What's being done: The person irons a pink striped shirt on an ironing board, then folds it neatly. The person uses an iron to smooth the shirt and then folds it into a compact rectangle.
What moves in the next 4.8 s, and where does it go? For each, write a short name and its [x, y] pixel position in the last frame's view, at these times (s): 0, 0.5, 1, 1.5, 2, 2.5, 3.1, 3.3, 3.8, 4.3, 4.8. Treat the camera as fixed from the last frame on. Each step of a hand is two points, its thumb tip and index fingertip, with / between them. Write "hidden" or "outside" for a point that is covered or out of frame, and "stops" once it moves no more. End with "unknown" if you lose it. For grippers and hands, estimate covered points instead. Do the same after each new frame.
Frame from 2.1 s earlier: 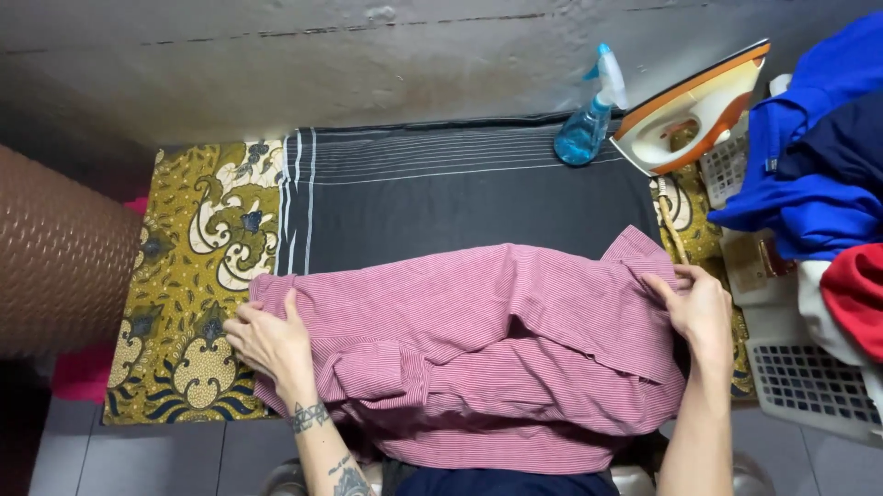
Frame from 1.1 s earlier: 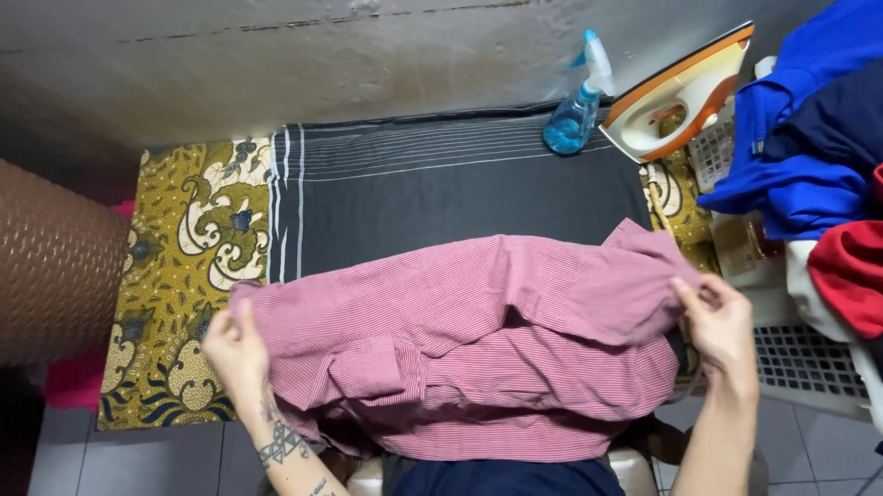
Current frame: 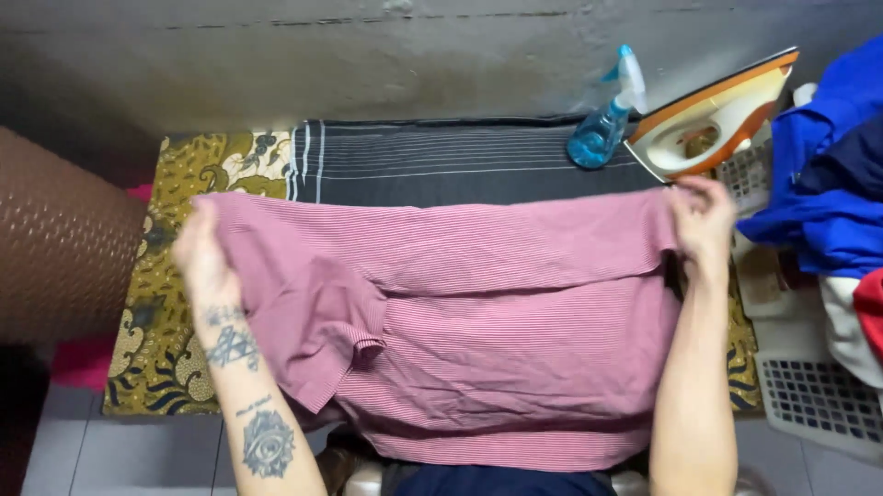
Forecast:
pink striped shirt: [462, 324] [460, 313] [472, 352] [453, 318] [452, 321] [469, 317] [463, 322] [465, 320] [448, 327] stops
left hand: [210, 198]/[211, 200] [217, 197]/[226, 190] [88, 343]/[98, 316] [251, 189]/[254, 187] [267, 204]/[251, 203] [258, 300]/[247, 307] [281, 291]/[265, 301] [271, 290]/[258, 298] [257, 279]/[264, 297] [250, 265]/[229, 269] [275, 216]/[251, 234]
right hand: [670, 191]/[682, 179] [668, 189]/[677, 172] [830, 328]/[825, 319] [657, 188]/[665, 172] [641, 201]/[656, 185] [504, 273]/[510, 255] [498, 289]/[499, 278] [479, 305]/[478, 297] [645, 243]/[637, 230] [676, 249]/[659, 235] [634, 209]/[644, 204]

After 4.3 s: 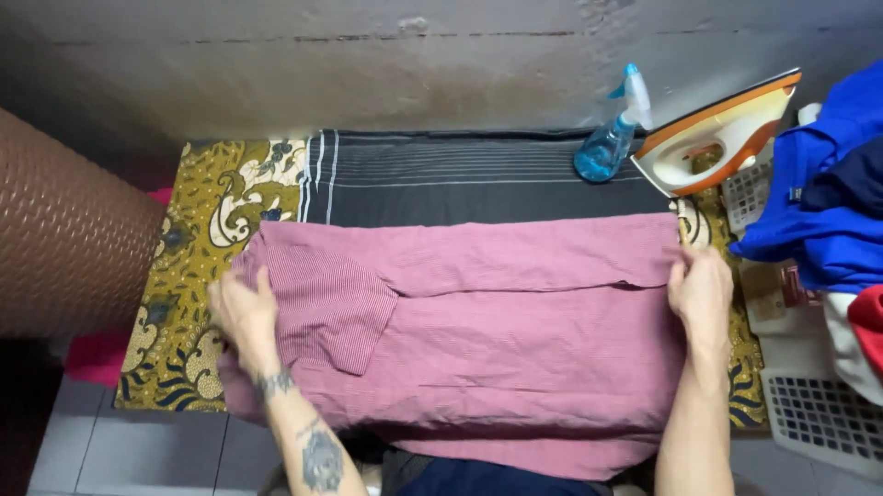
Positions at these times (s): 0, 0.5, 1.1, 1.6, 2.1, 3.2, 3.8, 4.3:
pink striped shirt: [462, 338] [457, 338] [468, 325] [464, 329] [466, 337] [473, 309] [472, 306] [465, 307]
left hand: [266, 268]/[245, 271] [291, 222]/[267, 239] [242, 185]/[240, 189] [289, 207]/[273, 203] [262, 238]/[255, 236] [290, 178]/[269, 178] [292, 173]/[270, 172] [271, 222]/[269, 215]
right hand: [683, 263]/[666, 249] [642, 224]/[651, 219] [683, 194]/[693, 187] [647, 211]/[655, 206] [688, 282]/[690, 270] [658, 201]/[671, 193] [654, 186]/[658, 179] [631, 196]/[649, 180]

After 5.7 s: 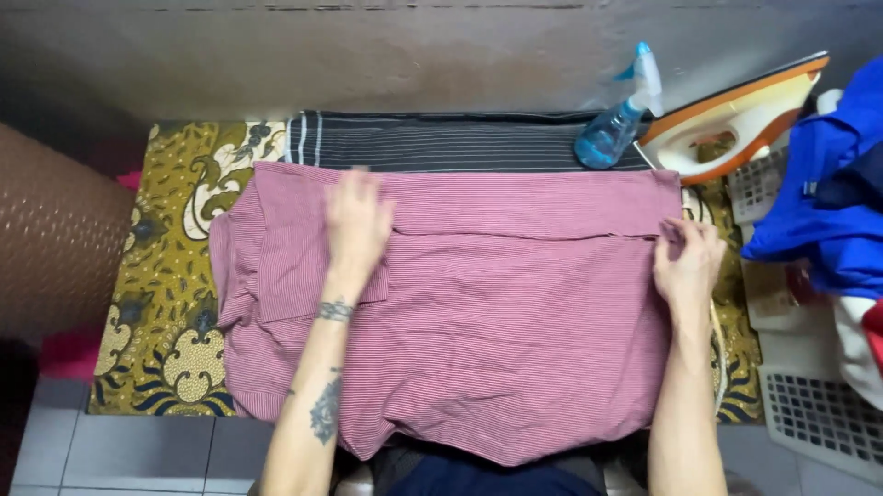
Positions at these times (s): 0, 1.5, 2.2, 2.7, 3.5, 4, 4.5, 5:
left hand: [393, 199]/[379, 180] [359, 217]/[358, 209] [303, 303]/[278, 299] [323, 191]/[296, 173] [325, 194]/[299, 173] [322, 197]/[299, 178] [345, 194]/[314, 175] [338, 195]/[312, 176]
right hand: [659, 240]/[667, 222] [602, 196]/[630, 170] [388, 278]/[397, 244] [379, 244]/[388, 196] [339, 298]/[338, 247] [359, 323]/[359, 268] [593, 193]/[633, 178] [605, 203]/[642, 181]

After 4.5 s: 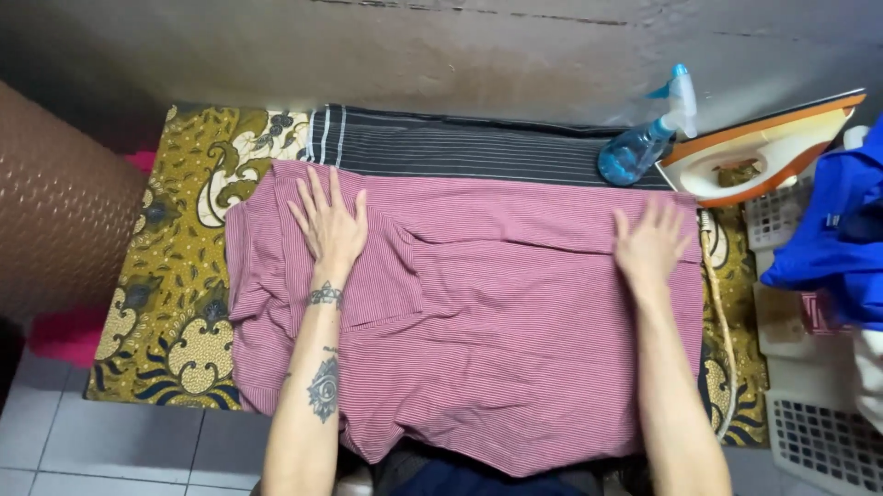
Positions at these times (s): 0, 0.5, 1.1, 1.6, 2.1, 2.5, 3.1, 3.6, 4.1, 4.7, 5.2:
orange and white iron: [756, 156] [756, 156] [756, 156] [751, 140] [693, 260] [670, 273] [575, 227] [486, 209] [420, 203] [357, 183] [355, 252]
left hand: [364, 192]/[334, 171] [358, 193]/[332, 172] [353, 275]/[316, 250] [484, 237]/[467, 207] [519, 242]/[512, 209] [522, 245]/[517, 213] [519, 256]/[510, 242] [339, 220]/[328, 203] [339, 228]/[317, 206] [294, 236]/[284, 218] [270, 244]/[262, 217]
right hand: [611, 209]/[650, 197] [622, 221]/[659, 201] [640, 233]/[665, 217] [763, 167]/[812, 159] [700, 232]/[729, 245] [672, 252]/[693, 221] [581, 225]/[579, 199] [490, 201]/[490, 178] [419, 197]/[417, 175] [364, 175]/[356, 152] [363, 237]/[361, 208]

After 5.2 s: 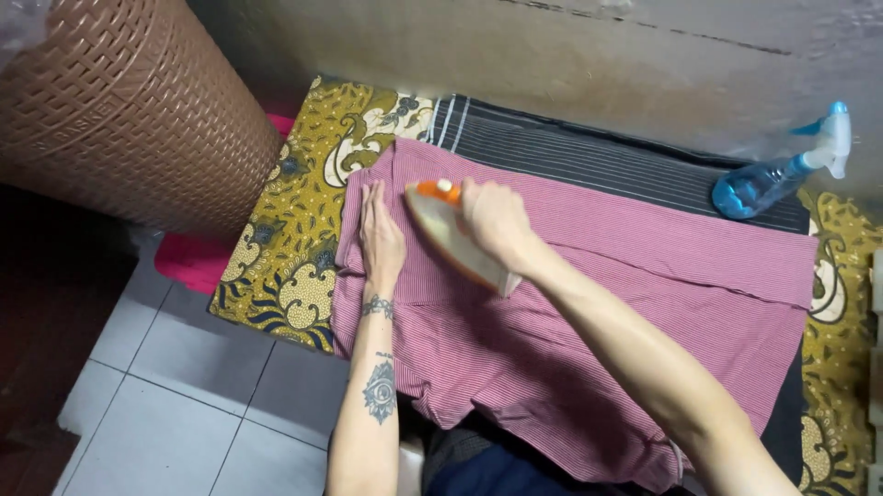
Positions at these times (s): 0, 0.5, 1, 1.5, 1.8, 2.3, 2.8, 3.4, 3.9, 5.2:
pink striped shirt: [559, 317] [559, 317] [559, 317] [559, 317] [559, 317] [559, 317] [564, 315] [567, 311] [558, 296] [562, 305]
orange and white iron: [455, 231] [453, 247] [570, 320] [766, 331] outside outside [870, 232] stops
left hand: [385, 208]/[384, 183] [398, 210]/[403, 201] [405, 206]/[403, 199] [414, 210]/[404, 201] [416, 211]/[405, 203] [409, 213]/[401, 206] [392, 214]/[385, 216] [399, 266]/[384, 258] [411, 172]/[392, 176] [457, 190]/[437, 168]
right hand: [467, 219]/[471, 192] [466, 218]/[469, 203] [594, 318]/[592, 298] [819, 327]/[848, 340] outside outside [871, 283]/outside [495, 283]/[482, 269] [493, 186]/[496, 164] [477, 215]/[489, 184]

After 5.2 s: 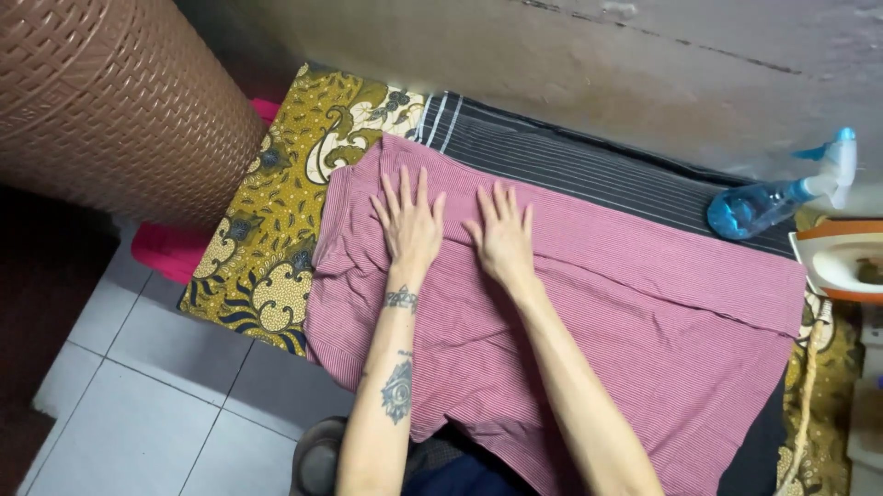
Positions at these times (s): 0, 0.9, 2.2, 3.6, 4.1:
pink striped shirt: [545, 320] [508, 320] [541, 257] [544, 263] [536, 262]
left hand: [443, 194]/[424, 170] [328, 321]/[302, 318] [370, 200]/[367, 193] [344, 203]/[349, 216] [353, 205]/[348, 222]
right hand: [464, 222]/[478, 189] [673, 474]/[693, 495] [786, 353]/[793, 344] [787, 401]/[798, 393] [739, 337]/[758, 334]

